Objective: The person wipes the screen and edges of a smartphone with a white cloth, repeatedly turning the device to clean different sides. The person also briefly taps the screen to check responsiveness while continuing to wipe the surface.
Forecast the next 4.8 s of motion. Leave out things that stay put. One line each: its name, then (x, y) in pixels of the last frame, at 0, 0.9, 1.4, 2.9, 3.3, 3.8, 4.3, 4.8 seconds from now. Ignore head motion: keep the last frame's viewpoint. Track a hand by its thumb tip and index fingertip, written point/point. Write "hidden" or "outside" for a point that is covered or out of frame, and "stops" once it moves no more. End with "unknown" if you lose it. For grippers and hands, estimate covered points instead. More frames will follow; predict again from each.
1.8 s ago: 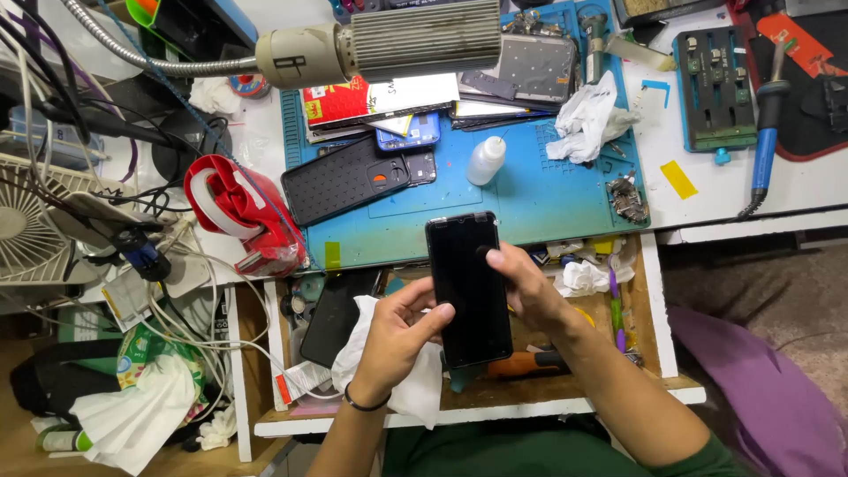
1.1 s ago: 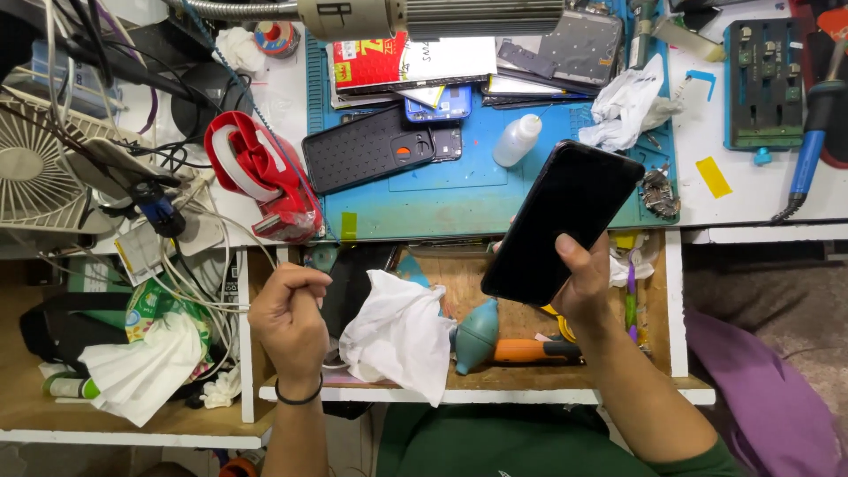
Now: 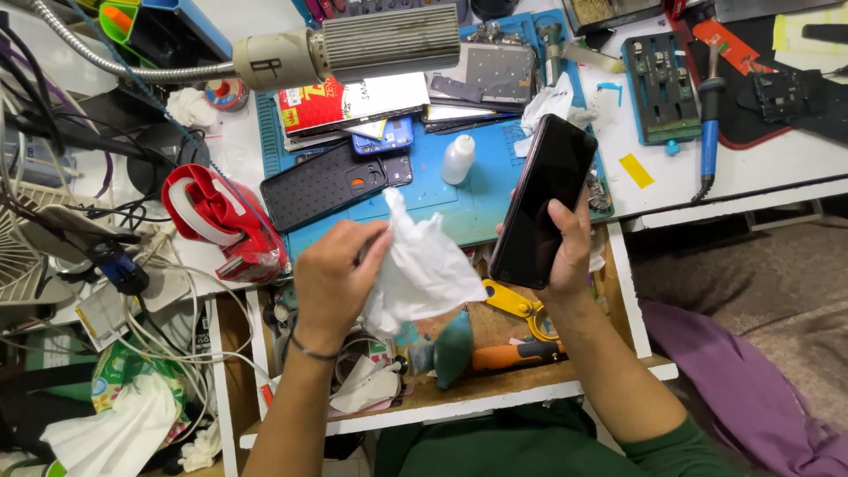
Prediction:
black smartphone: (543, 201) (570, 196) (563, 196) (574, 194) (582, 191) (564, 197) stops
white wiping cloth: (419, 269) (469, 243) (469, 243) (469, 243) (469, 243) (465, 268) (470, 268) (477, 298)
small translucent squeeze bottle with needle tip: (458, 159) (447, 224) (422, 306) (446, 205) (484, 147) stops
left hand: (393, 236)/(391, 230) (484, 243)/(453, 209) (446, 319)/(398, 324) (479, 223)/(453, 184) (496, 163)/(476, 110) (443, 262)/(444, 263) (429, 282)/(409, 291) (433, 286)/(419, 286)
right hand: (553, 200)/(556, 169) (579, 193)/(587, 167) (569, 200)/(581, 160) (584, 193)/(592, 171) (590, 187)/(601, 164) (570, 195)/(586, 165) (567, 195)/(582, 165) (569, 196)/(577, 169)

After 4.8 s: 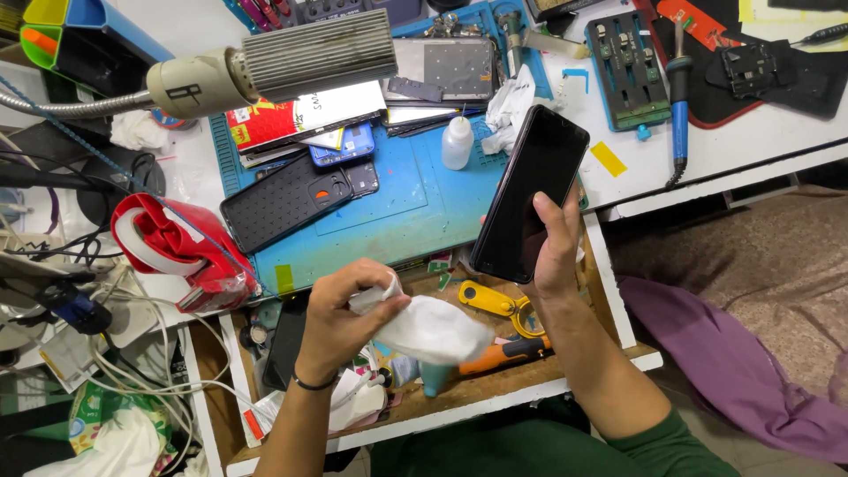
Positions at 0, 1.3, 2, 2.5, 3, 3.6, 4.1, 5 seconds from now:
black smartphone: (530, 195) (520, 196) (490, 220) (465, 240) (459, 248) (447, 255) (442, 264) (448, 266)
white wiping cloth: (427, 327) (423, 337) (424, 325) (395, 328) (396, 352) (368, 320) (318, 314) (333, 317)
left hand: (406, 296)/(391, 297) (463, 291)/(456, 286) (462, 271)/(447, 269) (441, 250)/(427, 255) (438, 271)/(421, 279) (412, 240)/(402, 251) (385, 216)/(379, 230) (393, 217)/(385, 236)
right hand: (539, 191)/(545, 162) (532, 196)/(530, 168) (488, 218)/(487, 190) (459, 243)/(476, 179) (459, 246)/(477, 178) (449, 253)/(466, 182) (445, 267)/(459, 193) (444, 267)/(457, 193)

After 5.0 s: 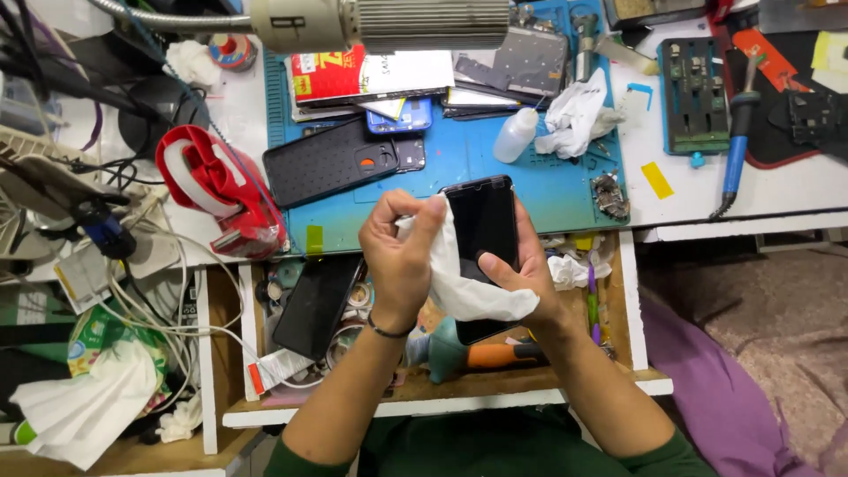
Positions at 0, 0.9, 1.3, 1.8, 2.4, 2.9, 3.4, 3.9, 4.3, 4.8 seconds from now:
black smartphone: (482, 258) (519, 229) (506, 245) (506, 241) (492, 246) (485, 254) (485, 254) (487, 252) (499, 242) (546, 219)
white wiping cloth: (461, 281) (471, 366) (478, 318) (471, 295) (465, 312) (456, 269) (461, 298) (462, 292) (475, 323) (453, 364)
left hand: (441, 200)/(429, 217) (472, 311)/(465, 311) (473, 254)/(462, 255) (475, 228)/(463, 234) (462, 250)/(448, 257) (443, 196)/(434, 206) (450, 230)/(439, 238) (447, 222)/(436, 228) (466, 256)/(457, 264) (441, 311)/(437, 305)
right hand: (480, 258)/(503, 187) (520, 221)/(540, 170) (498, 246)/(537, 179) (498, 244)/(541, 175) (489, 251)/(530, 179) (484, 256)/(518, 181) (481, 256)/(523, 180) (486, 252)/(522, 180) (495, 244)/(538, 174) (552, 217)/(590, 170)

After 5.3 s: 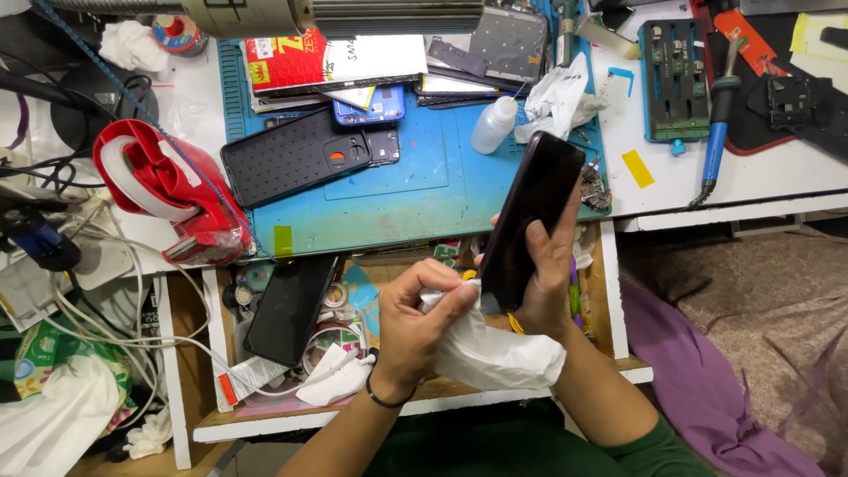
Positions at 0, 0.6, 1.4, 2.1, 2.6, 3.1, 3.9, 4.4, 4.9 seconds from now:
black smartphone: (530, 223) (521, 228) (490, 250) (510, 231) (514, 236) (509, 244) (500, 239) (488, 251) (478, 249)
white wiping cloth: (490, 348) (471, 370) (457, 322) (429, 395) (464, 353) (464, 340) (456, 351) (451, 324) (446, 340)
left hand: (472, 288)/(461, 295) (468, 304)/(451, 306) (456, 240)/(438, 247) (451, 330)/(433, 337) (469, 289)/(455, 285) (466, 263)/(450, 266) (454, 277)/(437, 282) (444, 244)/(430, 250) (442, 263)/(426, 268)
right hand: (535, 223)/(570, 171) (528, 230)/(567, 172) (482, 258)/(531, 181) (511, 230)/(556, 166) (515, 240)/(576, 179) (502, 250)/(566, 186) (496, 247)/(558, 181) (476, 256)/(537, 185) (476, 251)/(522, 177)

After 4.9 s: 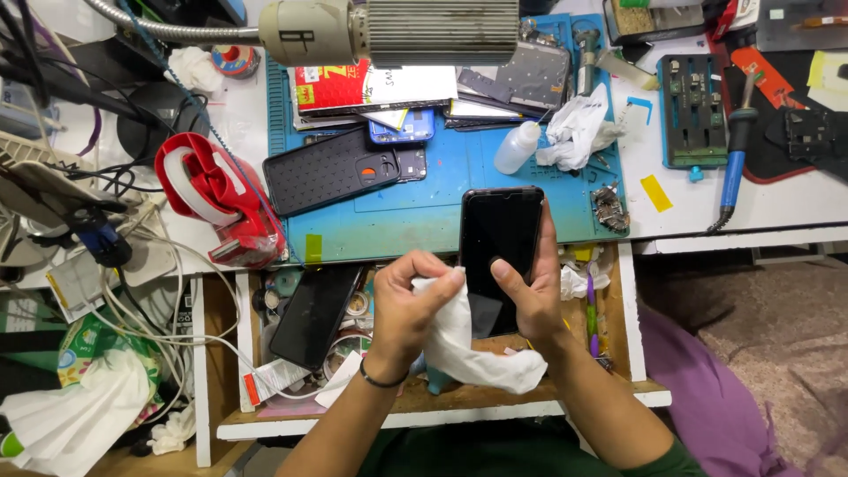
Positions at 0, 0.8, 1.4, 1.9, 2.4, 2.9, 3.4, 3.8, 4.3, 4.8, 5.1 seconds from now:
black smartphone: (500, 262) (487, 269) (488, 266) (503, 272) (499, 264) (492, 270) (499, 263) (540, 245) (548, 244) (560, 238) (574, 232)
white wiping cloth: (469, 344) (464, 342) (467, 342) (417, 392) (445, 301) (457, 293) stops
left hand: (465, 274)/(449, 279) (462, 268)/(446, 273) (459, 264)/(445, 267) (432, 335)/(436, 335) (468, 284)/(461, 250) (464, 251)/(451, 276) (459, 325)/(436, 254) (480, 343)/(479, 309) (489, 343)/(486, 304) (513, 327)/(504, 274) (477, 316)/(474, 307)
right hand: (497, 264)/(543, 197) (487, 273)/(519, 202) (486, 270)/(520, 201) (509, 262)/(529, 193) (501, 264)/(544, 200) (491, 271)/(536, 204) (508, 257)/(536, 197) (549, 243)/(599, 203) (559, 242)/(610, 208) (571, 233)/(620, 207) (589, 226)/(629, 194)

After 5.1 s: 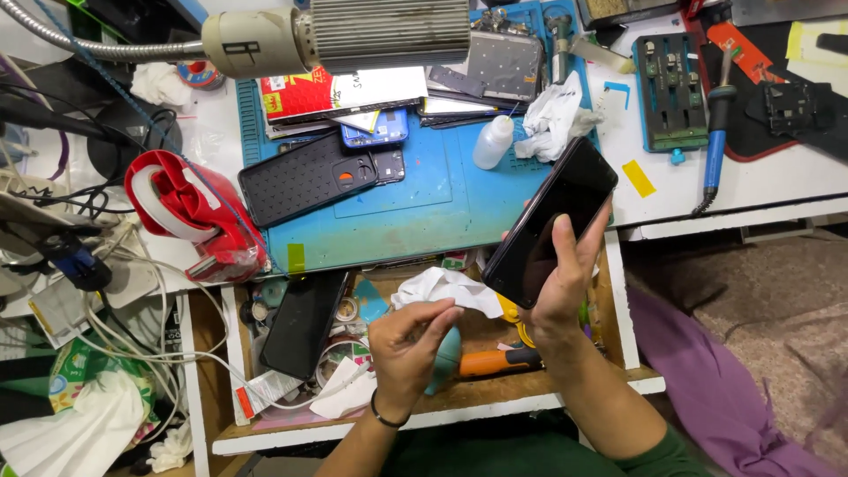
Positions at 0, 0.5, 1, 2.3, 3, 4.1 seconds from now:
black smartphone: (550, 223) (543, 233) (533, 229) (559, 229) (568, 209) (574, 209)
white wiping cloth: (447, 291) (447, 291) (447, 291) (451, 285) (445, 225) (451, 239)
small translucent squeeze bottle with needle tip: (493, 143) (493, 143) (493, 143) (493, 143) (493, 143) (432, 263)
left hand: (457, 314)/(454, 304) (465, 294)/(474, 278) (432, 272)/(432, 237) (418, 296)/(431, 274) (427, 201)/(412, 167) (463, 286)/(444, 242)
right hand: (562, 216)/(603, 180) (550, 233)/(607, 192) (542, 227)/(593, 180) (568, 243)/(551, 204) (579, 215)/(565, 189) (588, 214)/(570, 193)

